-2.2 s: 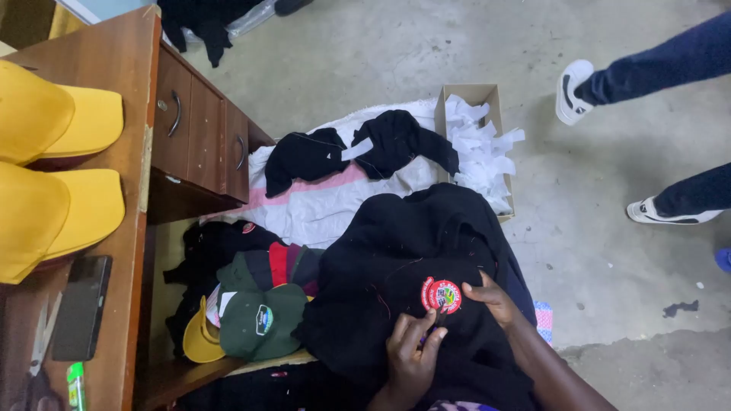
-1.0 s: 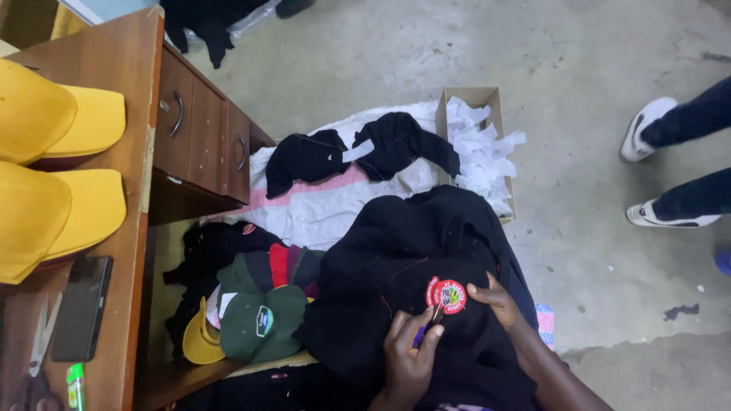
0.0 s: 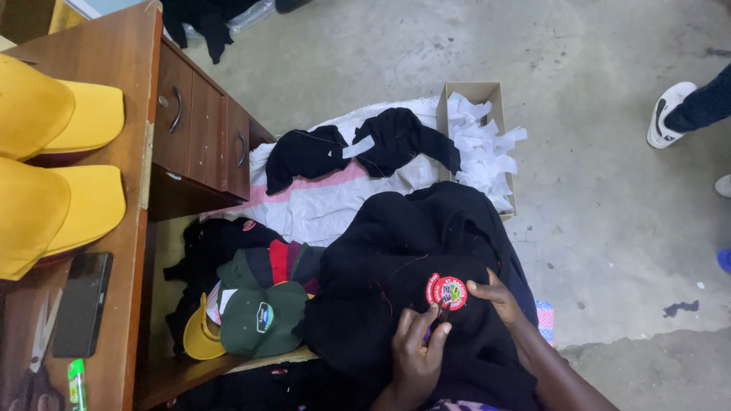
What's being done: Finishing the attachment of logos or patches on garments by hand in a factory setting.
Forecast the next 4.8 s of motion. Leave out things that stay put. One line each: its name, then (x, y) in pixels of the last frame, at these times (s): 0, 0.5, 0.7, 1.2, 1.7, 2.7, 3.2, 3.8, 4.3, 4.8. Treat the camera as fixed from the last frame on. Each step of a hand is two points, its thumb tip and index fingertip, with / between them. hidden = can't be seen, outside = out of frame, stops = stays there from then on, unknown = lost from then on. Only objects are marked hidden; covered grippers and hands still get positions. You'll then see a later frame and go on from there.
right hand: (465, 283)/(456, 267) (467, 282)/(461, 266) (469, 281)/(467, 264) (471, 284)/(464, 266) (469, 284)/(462, 267) (471, 284)/(471, 266) (470, 286)/(464, 267) (472, 287)/(466, 267) (473, 288)/(470, 264) (477, 287)/(470, 261)

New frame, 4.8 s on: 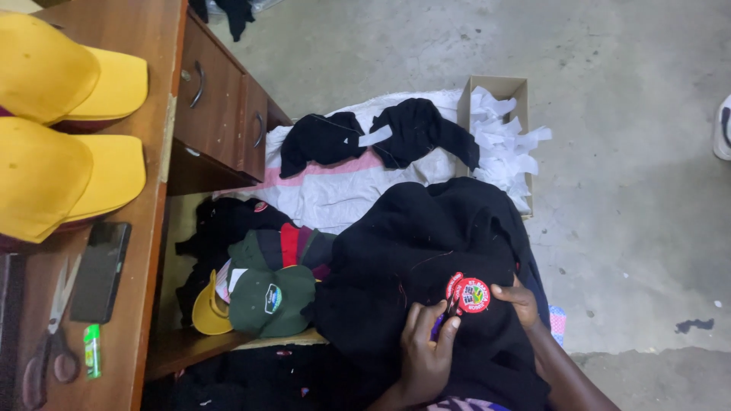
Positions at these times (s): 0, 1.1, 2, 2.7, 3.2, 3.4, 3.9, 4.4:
purple thread snips: (442, 320) (441, 313) hidden (443, 289) (440, 291) (447, 300) (448, 302) (455, 302)
left hand: (453, 319)/(447, 305) (447, 314)/(448, 309) (498, 342)/(516, 330) (457, 273)/(456, 281) (440, 297)/(434, 262) (448, 305)/(446, 282) (449, 306)/(447, 286) (458, 306)/(459, 285)

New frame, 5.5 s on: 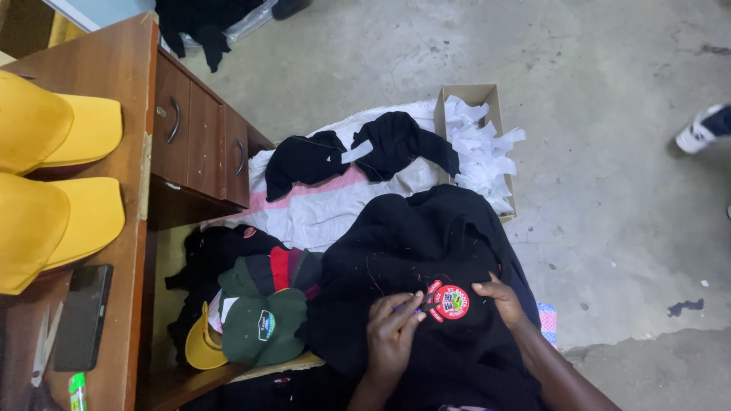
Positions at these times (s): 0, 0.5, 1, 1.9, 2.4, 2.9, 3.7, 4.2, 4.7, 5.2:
purple thread snips: (416, 303) (407, 293) (413, 293) (425, 300) (424, 300) (427, 298) hidden hidden (438, 346) (426, 298)
left hand: (422, 312)/(421, 293) (414, 300)/(425, 288) (416, 299)/(420, 283) (428, 303)/(433, 286) (424, 303)/(427, 289) (428, 298)/(433, 283) (409, 281)/(417, 269) (483, 316)/(496, 296) (469, 366)/(496, 352) (436, 299)/(423, 265)
right hand: (474, 287)/(468, 271) (475, 282)/(466, 271) (473, 283)/(468, 271) (472, 285)/(466, 273) (471, 287)/(465, 271) (473, 287)/(474, 273) (488, 265)/(469, 272) (479, 293)/(468, 277) (478, 274)/(461, 271) (465, 275)/(451, 255)

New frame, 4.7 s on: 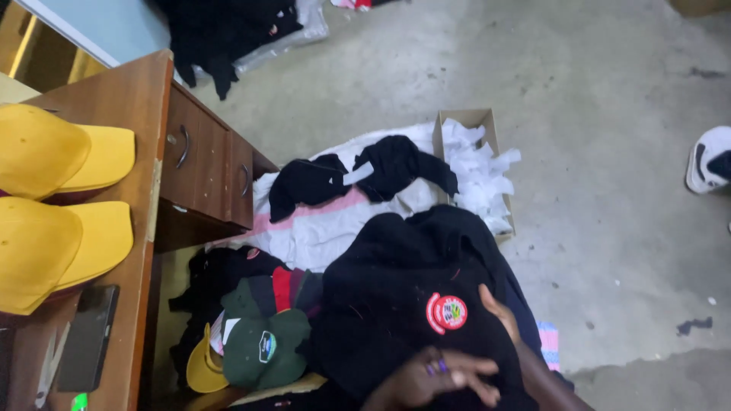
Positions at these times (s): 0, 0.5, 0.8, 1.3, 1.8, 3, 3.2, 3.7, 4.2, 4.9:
purple thread snips: (436, 366) (424, 318) (429, 328) (434, 323) (420, 327) (432, 322) (432, 318) (439, 323) (431, 330) (433, 324)
left hand: (467, 386)/(494, 372) (434, 319)/(421, 285) (437, 330)/(431, 308) (439, 331)/(438, 308) (437, 324)/(433, 303) (446, 320)/(442, 303) (446, 324)/(434, 289) (438, 328)/(439, 308) stops
right hand: (478, 295)/(461, 292) (464, 295)/(449, 276) (462, 295)/(452, 284) (463, 296)/(453, 284) (462, 293)/(446, 281) (461, 296)/(446, 276) stops

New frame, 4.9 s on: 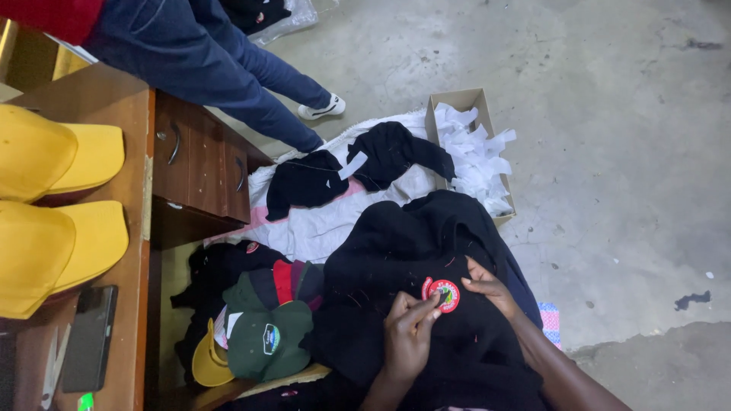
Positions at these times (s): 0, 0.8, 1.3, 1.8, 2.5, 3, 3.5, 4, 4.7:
purple thread snips: (433, 307) (431, 328) (432, 321) (433, 321) (434, 323) (430, 323) (433, 318) (424, 329) (429, 325)
left hand: (436, 310)/(439, 293) (439, 331)/(438, 309) (440, 326)/(435, 305) (438, 325)/(434, 309) (438, 324)/(435, 307) (437, 324)/(434, 307) (435, 321)/(438, 306) (432, 329)/(431, 310) (437, 330)/(433, 312)

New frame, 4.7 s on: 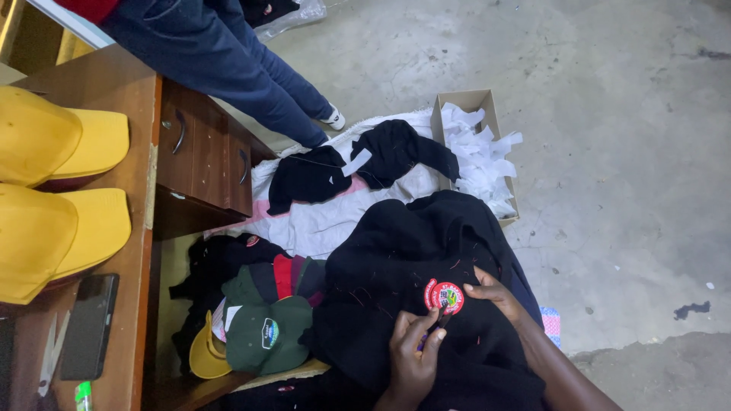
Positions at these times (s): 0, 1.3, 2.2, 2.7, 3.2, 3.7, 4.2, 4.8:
purple thread snips: (433, 325) (432, 325) (428, 333) (427, 326) (407, 310) (434, 311) stops
left hand: (441, 331)/(438, 312) (436, 326)/(438, 309) (436, 331)/(435, 315) (438, 329)/(436, 310) (412, 320)/(416, 300) (436, 317)/(433, 295) (444, 318)/(439, 297) (444, 319)/(440, 298)
right hand: (472, 283)/(455, 266) (461, 287)/(445, 270) (460, 288)/(445, 272) (465, 288)/(448, 271) (468, 294)/(452, 276) (468, 293)/(478, 272) (468, 302)/(460, 276) (466, 304)/(459, 274)

